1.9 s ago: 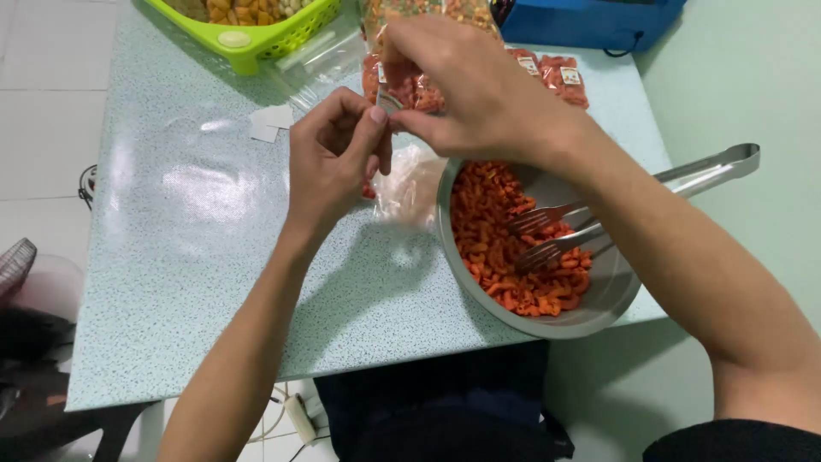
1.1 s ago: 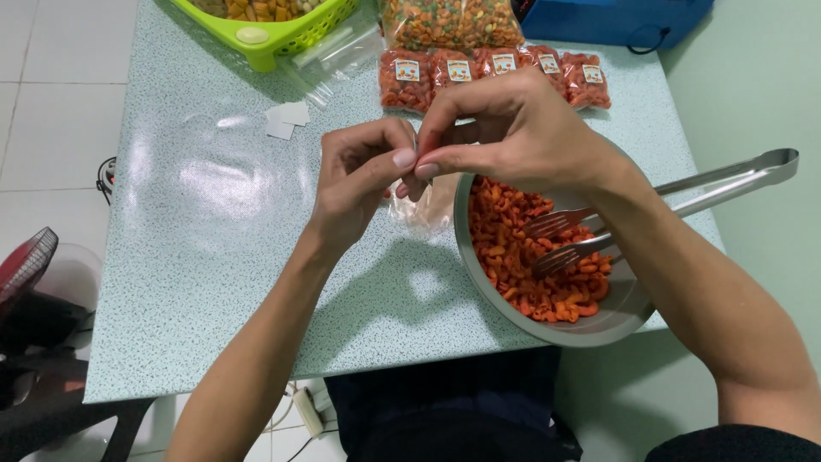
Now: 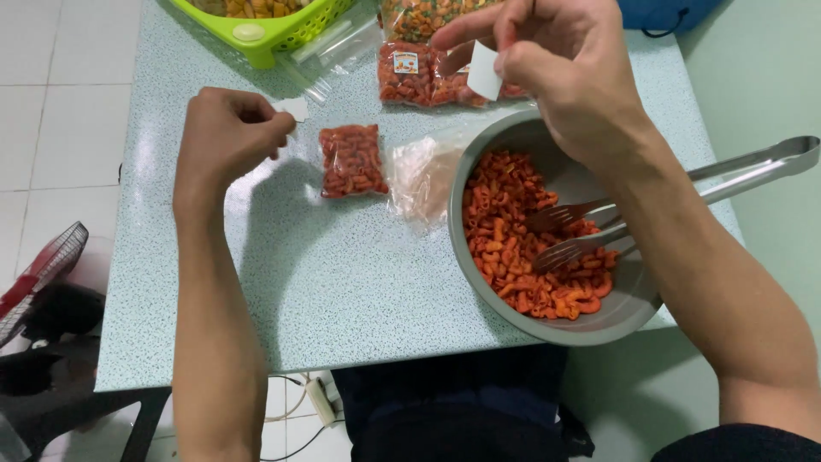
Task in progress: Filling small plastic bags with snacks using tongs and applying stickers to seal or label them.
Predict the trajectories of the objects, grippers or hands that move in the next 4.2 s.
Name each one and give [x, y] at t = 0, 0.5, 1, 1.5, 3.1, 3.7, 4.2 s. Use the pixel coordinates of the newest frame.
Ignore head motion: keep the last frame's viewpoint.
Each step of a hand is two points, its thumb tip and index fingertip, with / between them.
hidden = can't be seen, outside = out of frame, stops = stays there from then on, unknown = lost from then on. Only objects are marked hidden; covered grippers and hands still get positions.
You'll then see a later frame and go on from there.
small printed label sticker: [484, 71] [489, 87] [452, 125] [449, 117] hidden [677, 61] [680, 56]
small sealed packet of red snacks: [351, 160] [361, 165] [357, 152] [434, 129] outside [674, 68] [686, 58]
left hand: [281, 128]/[289, 146] [362, 157]/[349, 102] [356, 157]/[341, 125] [402, 113]/[408, 92] [458, 59]/[452, 66] [397, 83]/[391, 92] [423, 114]/[413, 101]
right hand: [502, 66]/[508, 68] [444, 114]/[455, 69] [430, 118]/[419, 114] [436, 110]/[435, 74] [798, 7]/[811, 11] [665, 48]/[675, 48] [735, 49]/[744, 34]

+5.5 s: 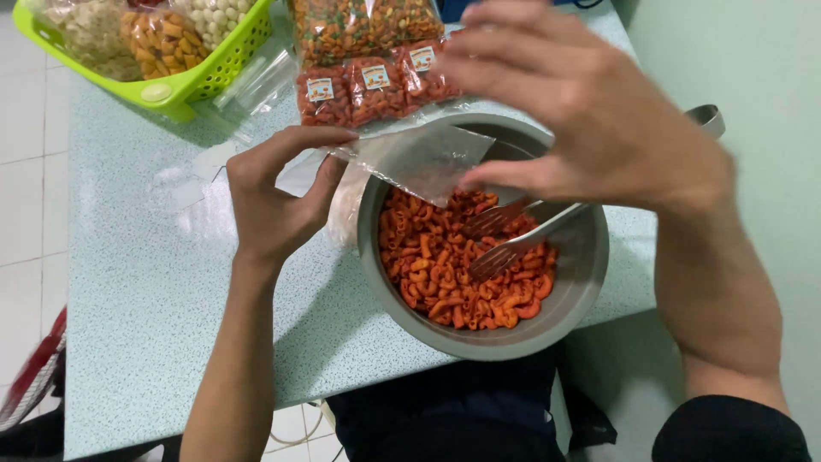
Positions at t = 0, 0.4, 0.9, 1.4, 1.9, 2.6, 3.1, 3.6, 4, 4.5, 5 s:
clear open plastic bag: [417, 157] [383, 171] [368, 94] [394, 49] [473, 53] [483, 134] [461, 163] [463, 125] [461, 120] [469, 139] [464, 137]
metal tongs: [584, 199] [584, 199] [584, 199] [584, 199] [584, 199] [584, 199] [584, 199] [608, 191] [611, 154] [606, 178] [695, 155]
left hand: [341, 150]/[352, 142] [336, 138]/[343, 163] [372, 140]/[347, 133] [383, 71]/[424, 94] [459, 98]/[473, 92] [472, 161]/[479, 114] [472, 199]/[492, 160] [482, 138]/[481, 115] [474, 124]/[480, 85] [480, 120]/[487, 104] [483, 132]/[491, 103]
right hand: [468, 173]/[456, 51] [467, 197]/[428, 94] [429, 119]/[456, 116] [454, 69]/[483, 79] [488, 98]/[488, 98] [523, 80]/[507, 91] [521, 191]/[481, 123] [571, 230]/[563, 176] [555, 192]/[560, 127] [552, 216]/[558, 172] [671, 172]/[665, 146]

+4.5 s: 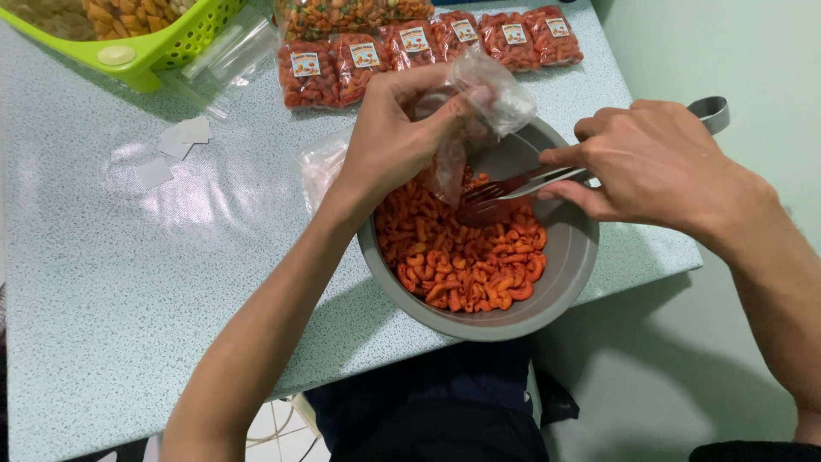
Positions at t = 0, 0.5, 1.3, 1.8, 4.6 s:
clear open plastic bag: [471, 118] [467, 116] [479, 143] [479, 132] [470, 92]
metal tongs: [590, 164] [675, 143] [712, 58] hidden [703, 122]
left hand: [484, 98]/[489, 83] [488, 111]/[493, 82] [500, 158]/[513, 90] [489, 140]/[498, 78] [496, 109]/[497, 55]
right hand: [540, 201]/[544, 158] [655, 158]/[649, 133] [726, 78]/[714, 50] unknown

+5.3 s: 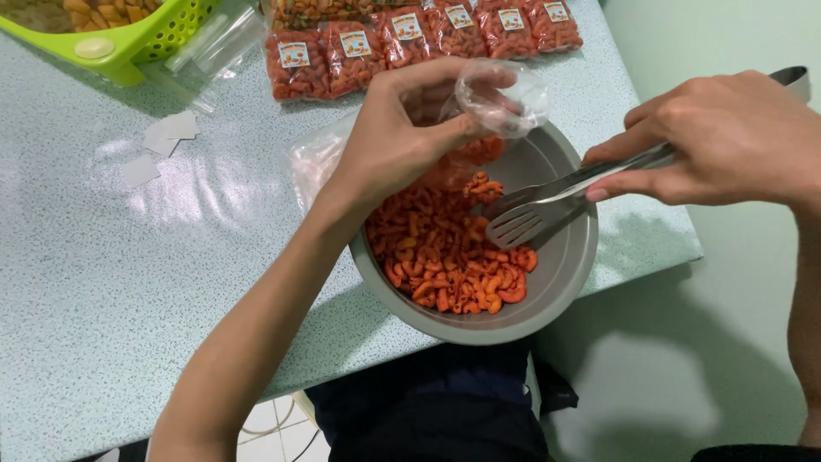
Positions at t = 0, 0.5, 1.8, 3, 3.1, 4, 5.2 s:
clear open plastic bag: [485, 126] [506, 131] [468, 98] [500, 126] [500, 127] [466, 101] [475, 93]
metal tongs: [648, 157] hidden [652, 160] [726, 45] [709, 45] hidden [647, 160]
left hand: [504, 121]/[516, 80] [514, 144]/[530, 88] [475, 115]/[496, 53] [517, 146]/[526, 78] [517, 151]/[522, 70] [482, 93]/[494, 55] [492, 97]/[483, 38]

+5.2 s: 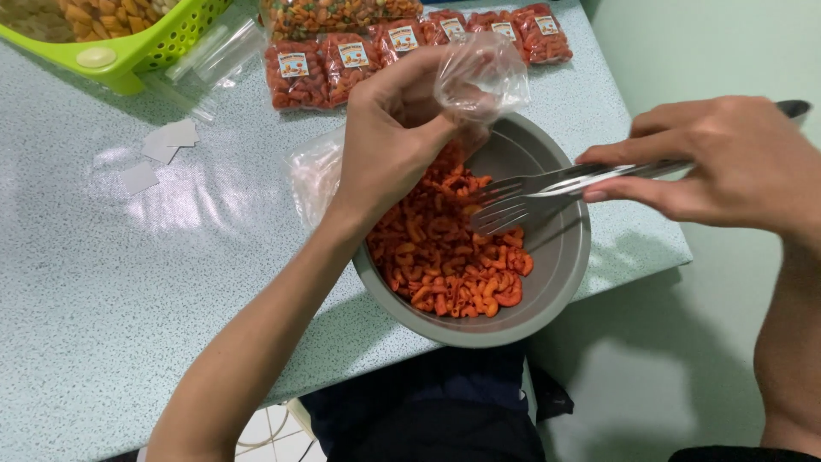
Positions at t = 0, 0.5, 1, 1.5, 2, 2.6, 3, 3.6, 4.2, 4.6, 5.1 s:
clear open plastic bag: [470, 105] [496, 142] [496, 147] [459, 93] [453, 80] [477, 112] [497, 139] [495, 148] [499, 151] [465, 141] [468, 116]
metal tongs: [635, 169] [709, 91] [697, 89] [733, 58] [543, 146] [693, 143] [680, 86] [670, 100] [679, 84] [690, 142] [563, 176]
left hand: [486, 109]/[477, 54] [516, 156]/[518, 93] [507, 157]/[520, 89] [476, 95]/[469, 32] [464, 91]/[431, 5] [499, 122]/[495, 58] [512, 158]/[513, 81] [519, 163]/[523, 111] [514, 168]/[521, 106] [495, 119]/[504, 92] [491, 104]/[500, 60]
right hand: [594, 197]/[585, 162] [739, 106]/[720, 77] [708, 108]/[705, 68] [750, 95]/[753, 74] [511, 169]/[506, 128] [686, 161]/[673, 116] [688, 110]/[691, 53] [665, 113]/[667, 73] [678, 103]/[677, 72] [679, 156]/[676, 116] [500, 212]/[501, 118]

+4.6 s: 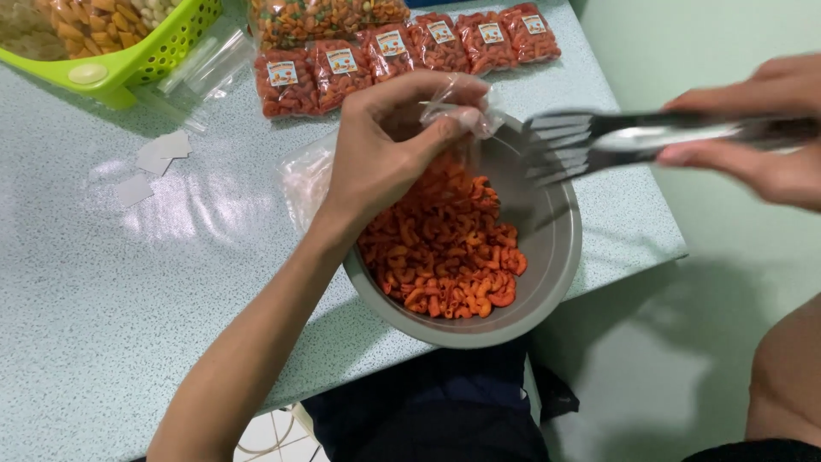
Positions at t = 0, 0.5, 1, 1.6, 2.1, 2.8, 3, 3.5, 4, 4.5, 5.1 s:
clear open plastic bag: [449, 144] [450, 119] [468, 53] [435, 38] [472, 50] [453, 86] [451, 73] [463, 51] [448, 61] [466, 83] [482, 123]
metal tongs: [680, 136] [550, 172] stops
left hand: [477, 120]/[486, 93] [471, 106]/[479, 62] [430, 112]/[441, 23] [453, 103]/[428, 46] [449, 102]/[441, 66] [431, 88]/[437, 86] [420, 78]/[422, 90] [459, 111]/[440, 65] [436, 89]/[429, 81] [443, 94]/[445, 91] [459, 107]/[479, 110]
right hand: [669, 150]/[665, 111] [489, 213]/[487, 119] [494, 54]/[505, 55] [460, 85]/[469, 12] [462, 121]/[470, 38] [463, 101]/[481, 74] [456, 112]/[464, 60] [463, 89]/[473, 42] [476, 81]/[480, 77] [486, 133]/[514, 37] [556, 133]/[490, 51]

